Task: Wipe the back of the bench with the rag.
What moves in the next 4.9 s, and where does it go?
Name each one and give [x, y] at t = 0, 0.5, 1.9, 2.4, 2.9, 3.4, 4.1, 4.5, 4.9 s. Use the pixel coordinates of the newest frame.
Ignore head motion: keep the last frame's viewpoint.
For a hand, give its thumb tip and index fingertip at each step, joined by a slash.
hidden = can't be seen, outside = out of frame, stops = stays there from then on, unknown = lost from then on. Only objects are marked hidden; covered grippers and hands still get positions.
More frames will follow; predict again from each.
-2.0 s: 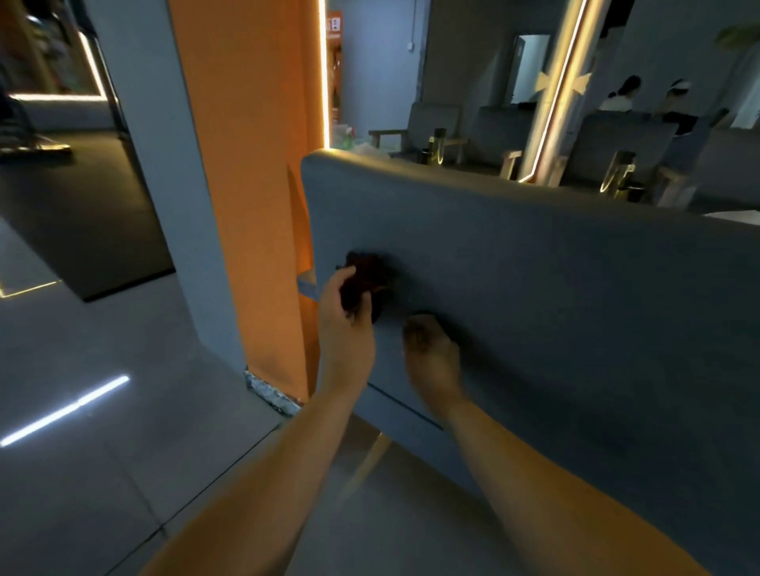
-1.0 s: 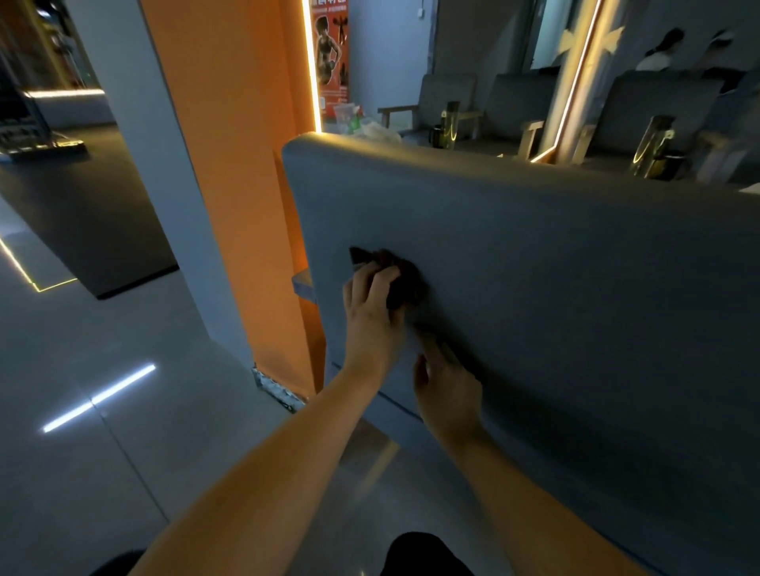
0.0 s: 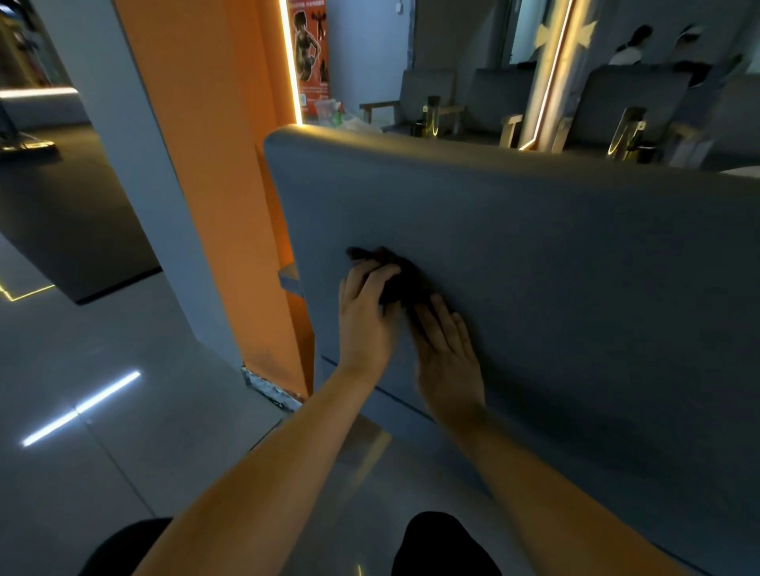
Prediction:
dark brown rag: [394, 276] [403, 301] [366, 246] [385, 301] [374, 319] [361, 264] [393, 277] [375, 231] [359, 272]
left hand: [389, 302]/[393, 271] [404, 314]/[405, 296] [367, 261]/[360, 236] [385, 304]/[384, 285] [374, 317]/[375, 298] [364, 279]/[354, 251] [392, 292]/[387, 266] [369, 248]/[367, 221] [353, 272]/[367, 268]
right hand: [433, 358]/[419, 305] [441, 339]/[427, 327] [429, 323]/[418, 310] [418, 323]/[409, 309] [406, 317]/[396, 306] [409, 319]/[400, 303] [421, 317]/[409, 311] [400, 287]/[391, 275] [386, 284]/[380, 268]

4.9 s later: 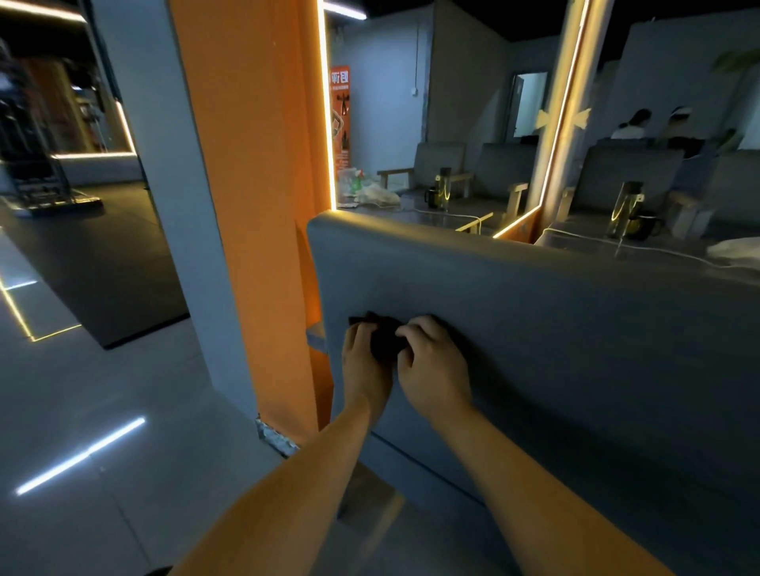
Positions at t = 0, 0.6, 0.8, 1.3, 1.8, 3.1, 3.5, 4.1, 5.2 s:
dark brown rag: [382, 336] [346, 282] [347, 318] [324, 273] [339, 320] [372, 393] [385, 338] [407, 354] [394, 349]
left hand: [377, 336]/[390, 332] [378, 291]/[339, 261] [381, 327]/[344, 294] [367, 279]/[330, 244] [358, 340]/[333, 300] [369, 383]/[374, 370] [378, 361]/[350, 316] [366, 348]/[358, 305] [381, 351]/[371, 295]
right hand: [407, 348]/[402, 333] [391, 274]/[377, 232] [391, 282]/[377, 231] [386, 301]/[367, 258] [393, 385]/[380, 343] [371, 398]/[373, 376] [406, 334]/[398, 307] [437, 324]/[450, 324] [420, 332]/[429, 324]

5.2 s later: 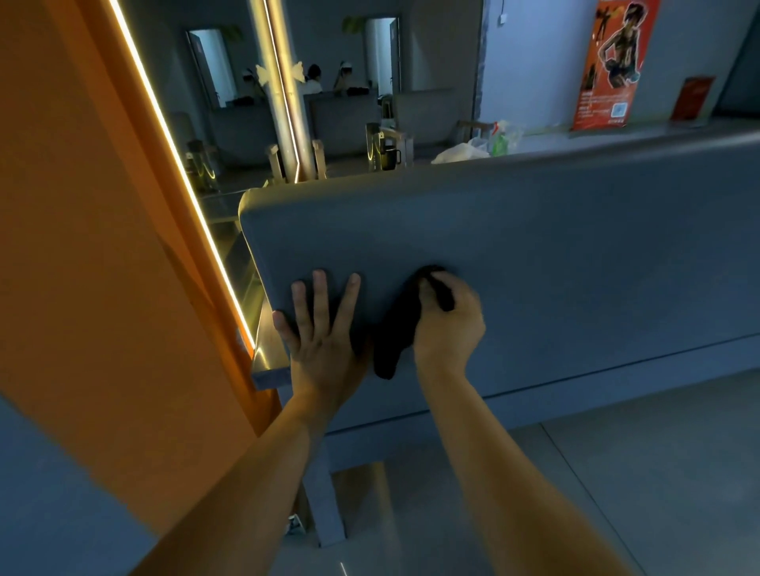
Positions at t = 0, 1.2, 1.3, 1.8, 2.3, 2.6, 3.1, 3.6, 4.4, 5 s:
dark brown rag: [406, 316] [381, 323] [394, 320] [374, 308] [392, 315] [391, 309] [397, 299] [388, 312] [388, 303] [367, 316]
right hand: [427, 284]/[430, 272] [393, 293]/[390, 287] [414, 285]/[415, 277] [380, 284]/[379, 282] [412, 274]/[410, 274] [402, 279]/[398, 279] [410, 276]/[408, 276] [403, 274]/[402, 276] [406, 273]/[404, 277] [373, 288]/[373, 291]

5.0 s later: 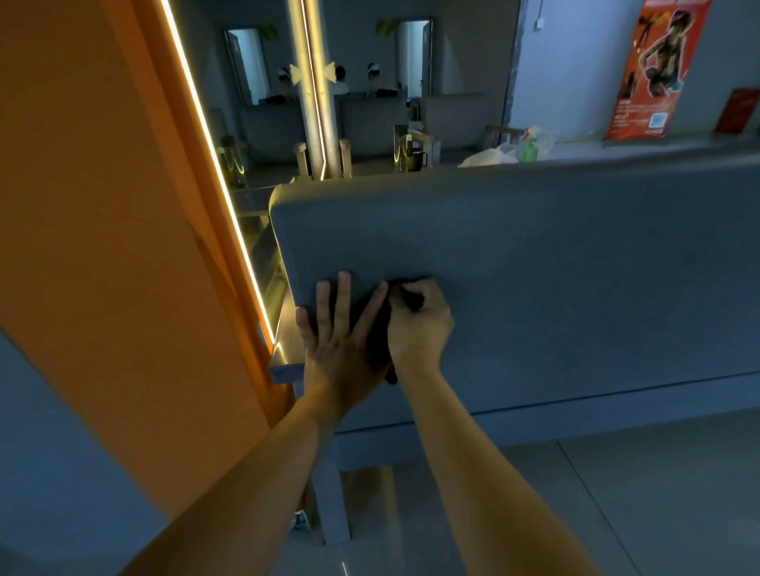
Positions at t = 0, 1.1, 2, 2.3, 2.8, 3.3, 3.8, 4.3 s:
dark brown rag: [388, 318] [384, 344] [421, 354] [420, 302] [419, 402] [426, 430] [381, 462] [420, 447]
left hand: [394, 337]/[371, 281] [378, 359]/[354, 298] [398, 421]/[376, 366] [410, 359]/[395, 313] [396, 432]/[395, 381] [374, 467]/[358, 432] [366, 459]/[372, 460] [406, 447]/[407, 452]
right hand: [396, 290]/[396, 293] [395, 331]/[389, 319] [436, 338]/[438, 326] [436, 284]/[434, 267] [441, 389]/[434, 376] [441, 427]/[439, 409] [392, 464]/[382, 441] [510, 444]/[507, 405]

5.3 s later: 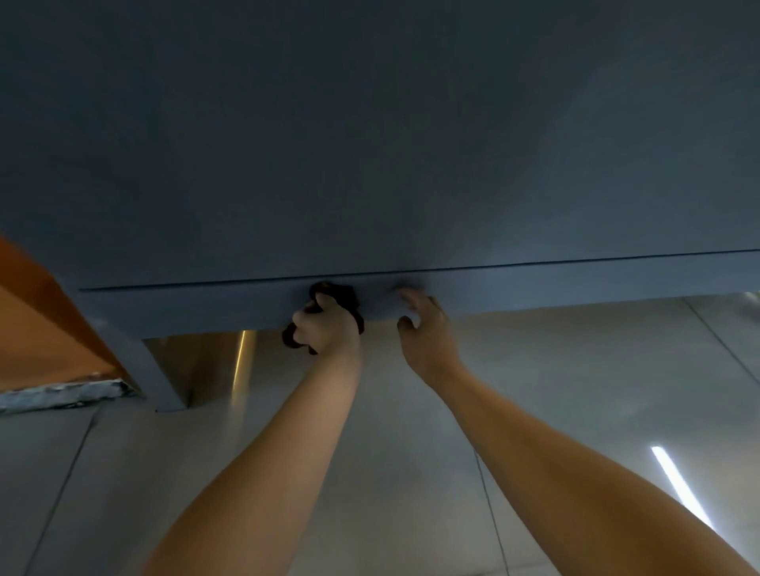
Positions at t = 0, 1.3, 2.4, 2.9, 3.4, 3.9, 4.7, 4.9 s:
dark brown rag: [332, 306] [512, 289] [555, 293] [670, 282] [658, 247] [701, 262] [759, 253] [702, 266]
left hand: [316, 296]/[316, 309] [465, 305]/[477, 268] [537, 312]/[548, 273] [649, 285]/[661, 268] [646, 240]/[664, 216] [653, 262]/[690, 246] [648, 277]/[681, 259] [650, 276]/[691, 250]
right hand: [406, 320]/[399, 292] [521, 282]/[530, 277] [576, 281]/[570, 279] [686, 275]/[674, 265] [647, 240]/[655, 217] [708, 264]/[720, 250] [750, 245]/outside [689, 255]/[688, 249]

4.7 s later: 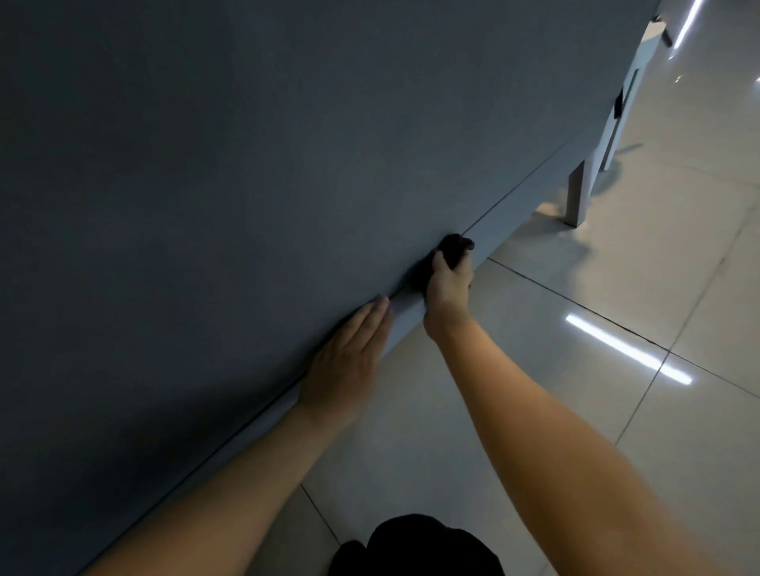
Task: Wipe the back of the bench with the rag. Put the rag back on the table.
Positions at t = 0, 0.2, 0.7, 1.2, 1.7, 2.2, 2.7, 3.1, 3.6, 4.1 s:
dark brown rag: [446, 255] [407, 304] [452, 270] [408, 253] [415, 203] [433, 279] outside hidden hidden hidden
left hand: [366, 351]/[383, 311] [369, 346]/[384, 300] [366, 346]/[386, 302] [331, 336]/[337, 286] [336, 334]/[350, 304] [421, 296]/[416, 258] outside unknown
right hand: [435, 252]/[445, 238] [386, 305]/[389, 290] [432, 255]/[452, 249] [401, 231]/[407, 218] [406, 222]/[404, 209] [437, 272]/[432, 263] outside unknown

